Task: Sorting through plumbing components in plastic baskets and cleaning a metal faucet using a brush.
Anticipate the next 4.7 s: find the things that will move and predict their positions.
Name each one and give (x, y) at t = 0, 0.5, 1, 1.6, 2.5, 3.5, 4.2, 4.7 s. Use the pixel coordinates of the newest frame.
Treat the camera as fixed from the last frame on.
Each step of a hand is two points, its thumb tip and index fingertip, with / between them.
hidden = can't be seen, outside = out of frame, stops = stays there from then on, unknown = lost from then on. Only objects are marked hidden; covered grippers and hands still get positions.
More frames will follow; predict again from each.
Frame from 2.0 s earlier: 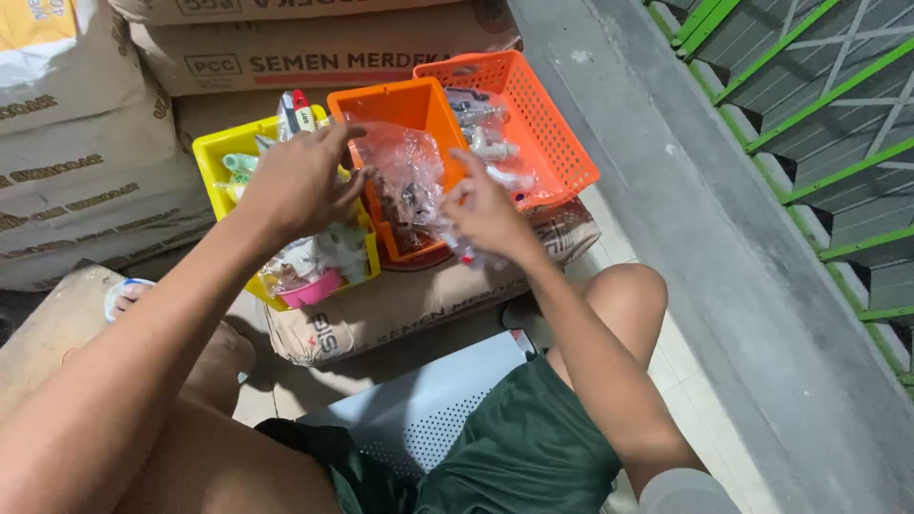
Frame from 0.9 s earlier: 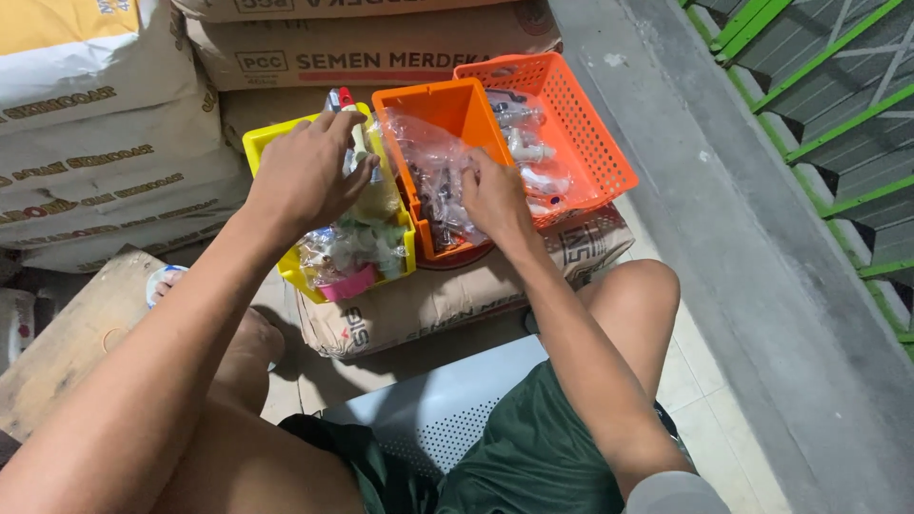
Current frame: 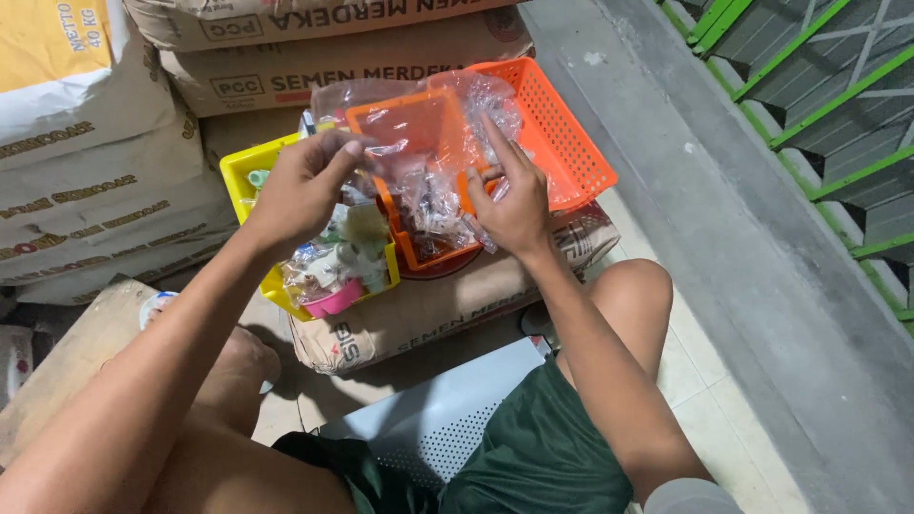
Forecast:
grey faucet with red dot in clear plastic bag: (460, 164) (492, 187) (443, 187) (431, 193) (433, 183) (461, 197) (444, 197) (428, 196)
left hand: (357, 142)/(375, 150) (358, 178)/(361, 179) (432, 190)/(426, 182) (368, 177)/(357, 177) (420, 185)/(422, 167) (398, 188)/(387, 209) (353, 174)/(341, 152) (394, 198)/(391, 172)
right hand: (477, 175)/(481, 112) (517, 152)/(509, 129) (449, 205)/(465, 174) (429, 221)/(431, 198) (466, 188)/(448, 173) (511, 162)/(495, 163) (462, 237)/(460, 190) (452, 249)/(451, 236)

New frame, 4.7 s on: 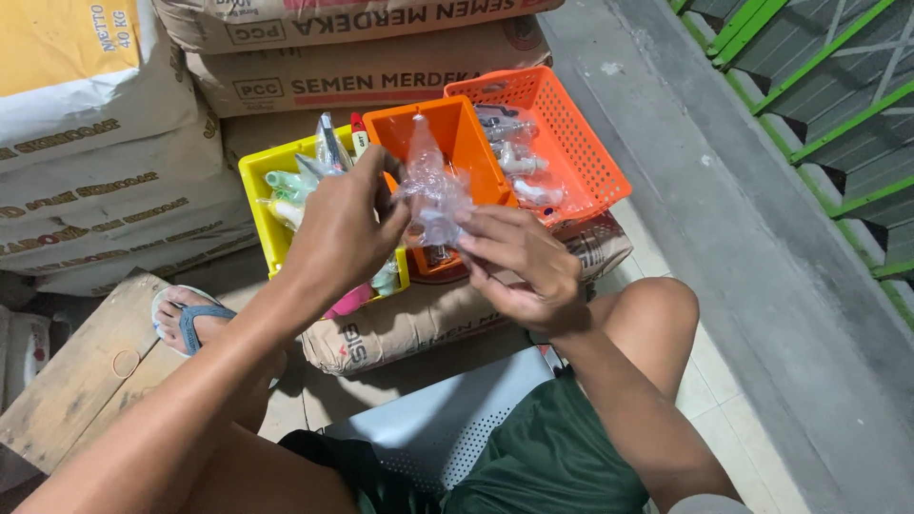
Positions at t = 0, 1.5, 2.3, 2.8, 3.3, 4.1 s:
grey faucet with red dot in clear plastic bag: (436, 204) (453, 219) (453, 209) (445, 226) (444, 233) (448, 220)
left hand: (402, 205)/(400, 179) (422, 187)/(425, 175) (418, 178)/(431, 155) (425, 186)/(441, 175) (436, 193)/(457, 189) (451, 217)/(460, 185)
right hand: (457, 258)/(456, 245) (463, 239)/(467, 218) (486, 219)/(503, 166) (454, 260)/(472, 192) (454, 248)/(461, 212) (461, 239)/(459, 214)

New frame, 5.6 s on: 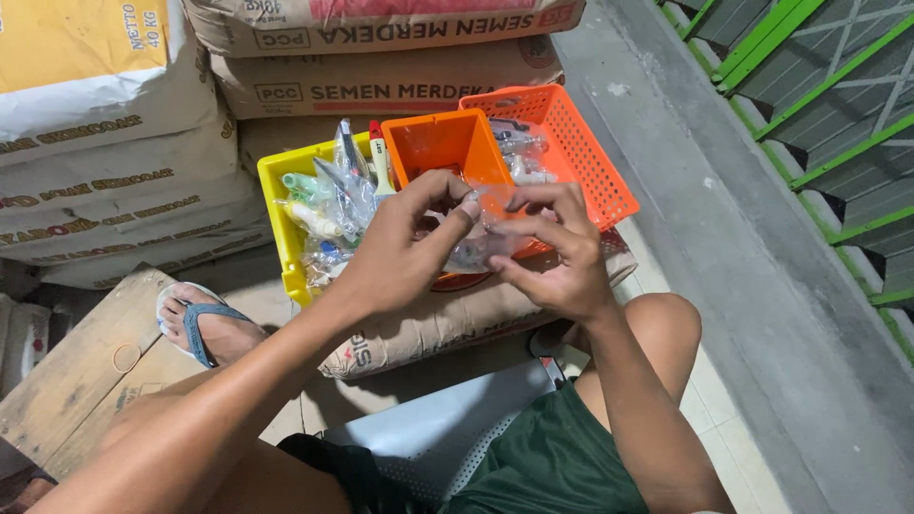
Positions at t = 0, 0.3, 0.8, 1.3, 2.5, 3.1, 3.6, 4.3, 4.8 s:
grey faucet with red dot in clear plastic bag: (483, 237) (494, 246) (467, 211) (449, 200) (469, 222) (451, 215) (448, 192) (456, 203) (448, 205)
left hand: (475, 205)/(481, 218) (488, 229)/(485, 215) (456, 203)/(467, 230) (434, 175)/(428, 186) (449, 244)/(465, 204) (440, 217)/(444, 180) (439, 198)/(439, 167) (428, 187)/(430, 181) (421, 189)/(423, 191)
right hand: (486, 256)/(497, 227) (526, 216)/(522, 213) (526, 147)/(558, 109) (427, 206)/(421, 204) (471, 186)/(481, 179) (476, 191)/(463, 177) (449, 214)/(463, 146) (453, 234)/(456, 163) (456, 244)/(451, 167)

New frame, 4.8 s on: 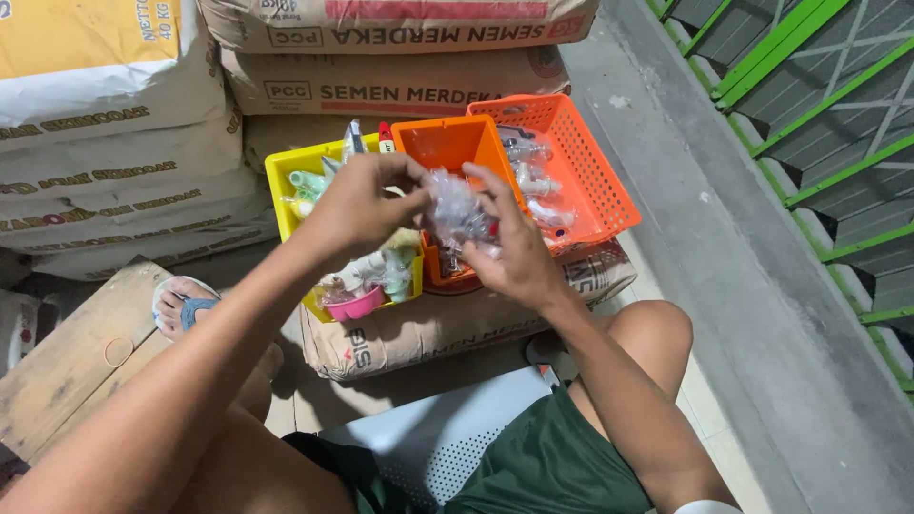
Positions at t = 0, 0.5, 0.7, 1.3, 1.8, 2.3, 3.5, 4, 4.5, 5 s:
grey faucet with red dot in clear plastic bag: (460, 211) (468, 204) (462, 217) (446, 228) (466, 217) (462, 219) (488, 217) (604, 151) (562, 180) (602, 149)
left hand: (435, 194)/(435, 196) (436, 195)/(439, 195) (437, 211)/(432, 215) (415, 227)/(414, 191) (427, 206)/(434, 205) (427, 202)/(427, 199) (416, 187)/(414, 170) (389, 167)/(398, 156) (383, 171)/(385, 153) (381, 177)/(381, 153)
right hand: (466, 250)/(465, 174) (472, 228)/(479, 162) (476, 241)/(470, 182) (461, 249)/(452, 200) (473, 239)/(476, 175) (468, 236)/(473, 179) (486, 237)/(493, 200) (605, 142)/(624, 140) (549, 184)/(561, 178) (603, 144)/(614, 137)

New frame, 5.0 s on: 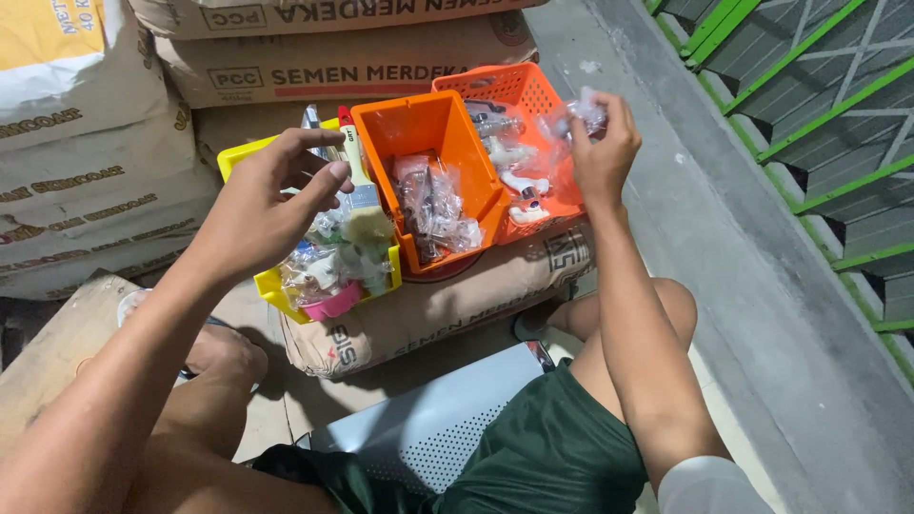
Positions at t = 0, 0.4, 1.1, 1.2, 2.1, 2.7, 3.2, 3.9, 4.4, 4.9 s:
grey faucet with red dot in clear plastic bag: (576, 119) (598, 112) (560, 184) (552, 196) (544, 195) stops
chrome faucet with dark lever in clear plastic bag: (427, 201) (427, 201) (427, 201) (427, 201) (427, 201) (427, 201) (417, 205) (425, 211) (431, 221) (438, 214)
left hand: (342, 168)/(340, 141) (346, 176)/(347, 151) (344, 184)/(342, 156) (347, 186)/(344, 156) (358, 197)/(368, 168) (373, 218)/(368, 205) (372, 214)/(373, 198) (372, 212)/(377, 197) (369, 202)/(374, 187) (369, 205)/(373, 191)
right hand: (576, 113)/(587, 105) (614, 100)/(626, 104) (569, 190)/(573, 191) (542, 203)/(554, 208) (440, 226)/(425, 193) (423, 194)/(429, 149) (411, 188)/(418, 167) (434, 220)/(437, 176) (438, 197)/(434, 184) (443, 220)/(436, 180)

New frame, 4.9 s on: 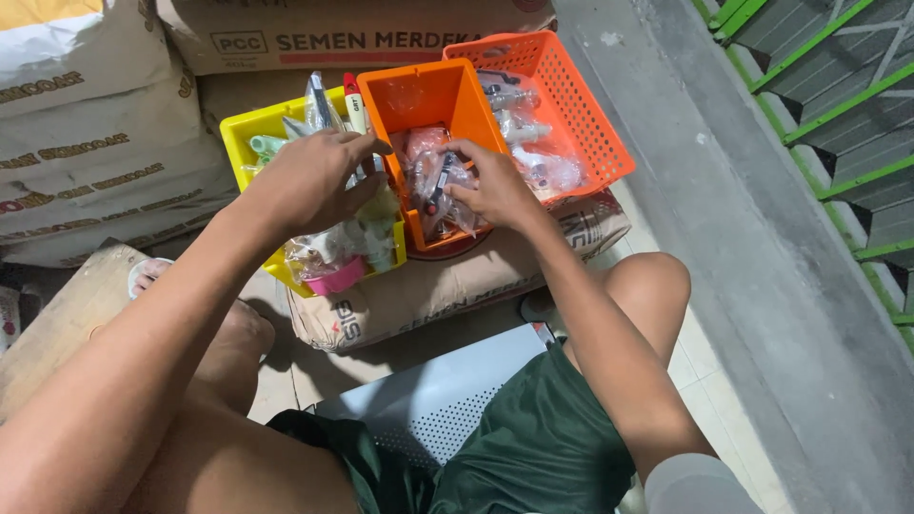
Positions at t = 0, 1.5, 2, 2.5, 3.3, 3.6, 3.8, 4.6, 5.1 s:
chrome faucet with dark lever in clear plastic bag: (441, 184) (439, 175) (448, 180) (483, 136) (449, 127) (455, 135) (470, 191) (439, 187) (423, 171)
left hand: (374, 176)/(378, 162) (381, 178)/(388, 163) (380, 178)/(389, 161) (436, 147)/(426, 109) (422, 101)/(413, 123) (452, 161)/(378, 99) (447, 209)/(441, 150) (422, 220)/(422, 187) (404, 206)/(409, 175)
right hand: (450, 194)/(444, 152) (424, 199)/(436, 147) (453, 166)/(451, 149) (523, 110)/(513, 101) (481, 147)/(472, 120) (492, 156)/(475, 138) (473, 170)/(455, 152) (474, 153)/(464, 153) (449, 169)/(444, 154)

